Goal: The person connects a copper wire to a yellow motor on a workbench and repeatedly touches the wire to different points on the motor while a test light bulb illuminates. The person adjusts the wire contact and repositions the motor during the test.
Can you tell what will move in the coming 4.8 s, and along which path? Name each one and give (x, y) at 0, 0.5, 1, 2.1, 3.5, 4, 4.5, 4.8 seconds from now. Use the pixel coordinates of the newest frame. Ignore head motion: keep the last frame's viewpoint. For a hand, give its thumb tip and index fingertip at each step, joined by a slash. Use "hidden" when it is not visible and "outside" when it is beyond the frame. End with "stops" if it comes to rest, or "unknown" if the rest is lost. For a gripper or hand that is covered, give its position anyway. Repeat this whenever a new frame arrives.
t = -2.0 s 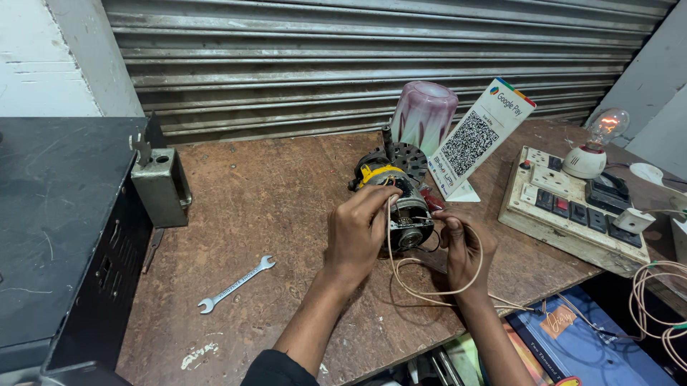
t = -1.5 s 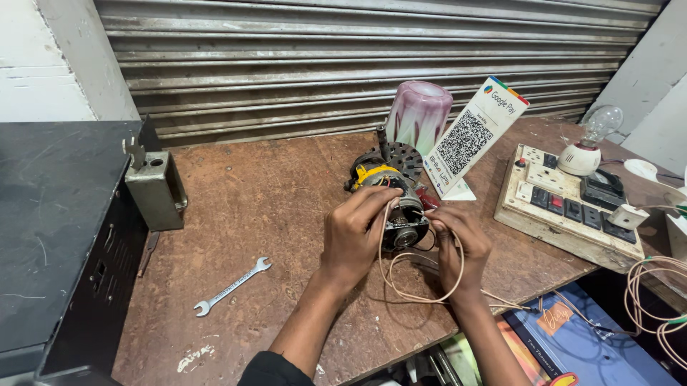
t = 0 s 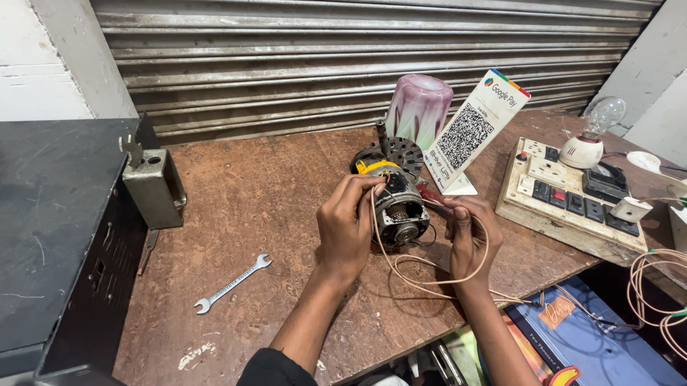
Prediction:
right hand: (457, 207)/(447, 202) (451, 210)/(442, 202) (455, 209)/(445, 205) (459, 204)/(445, 202) (444, 189)/(442, 193) stops

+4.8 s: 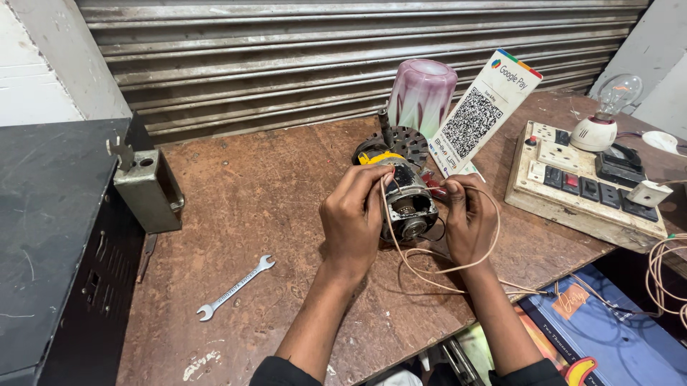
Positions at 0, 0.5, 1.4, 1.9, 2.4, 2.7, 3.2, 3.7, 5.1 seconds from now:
copper-colored test wire: (451, 269) (452, 270) (453, 274) (447, 281) (445, 280) (445, 277) (445, 275) (450, 290) (447, 305)
right hand: (451, 179)/(447, 183) (452, 181)/(448, 184) (452, 183)/(446, 188) (435, 194)/(434, 200) (435, 194)/(436, 200) (435, 193)/(435, 198) (436, 190)/(438, 197) (446, 199)/(445, 208) (441, 215)/(443, 218)

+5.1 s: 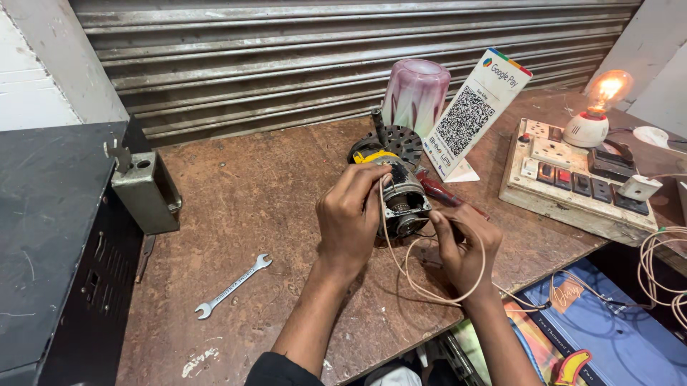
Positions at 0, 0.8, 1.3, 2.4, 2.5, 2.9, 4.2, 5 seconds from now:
copper-colored test wire: (442, 300) (431, 334) (429, 332) (433, 331) (432, 331) (434, 331) (435, 324) (438, 301)
right hand: (436, 212)/(438, 214) (421, 246)/(434, 252) (416, 246)/(434, 257) (420, 245)/(434, 252) (419, 245)/(433, 252) (420, 244)/(434, 251) (417, 249)/(429, 251) (424, 211)/(427, 206)

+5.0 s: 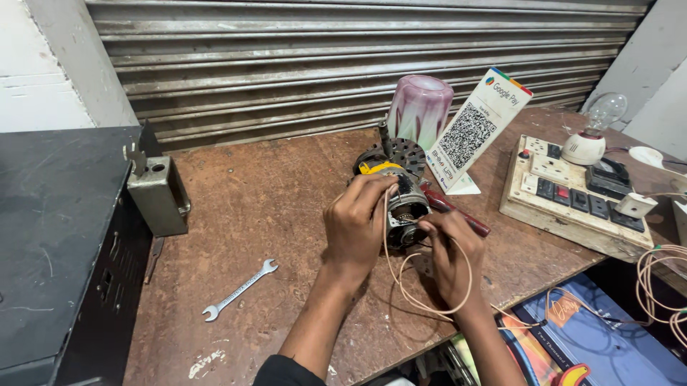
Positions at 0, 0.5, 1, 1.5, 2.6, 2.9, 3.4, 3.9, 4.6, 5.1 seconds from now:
copper-colored test wire: (438, 312) (435, 305) (439, 299) (445, 299) (438, 294) (435, 291) (432, 295) stops
right hand: (425, 222)/(429, 218) (426, 216)/(430, 213) (430, 212)/(433, 206) (433, 211)/(435, 207) (438, 214)/(442, 214) (435, 215)/(439, 212) (436, 222)/(437, 215) (434, 223)/(430, 214) stops

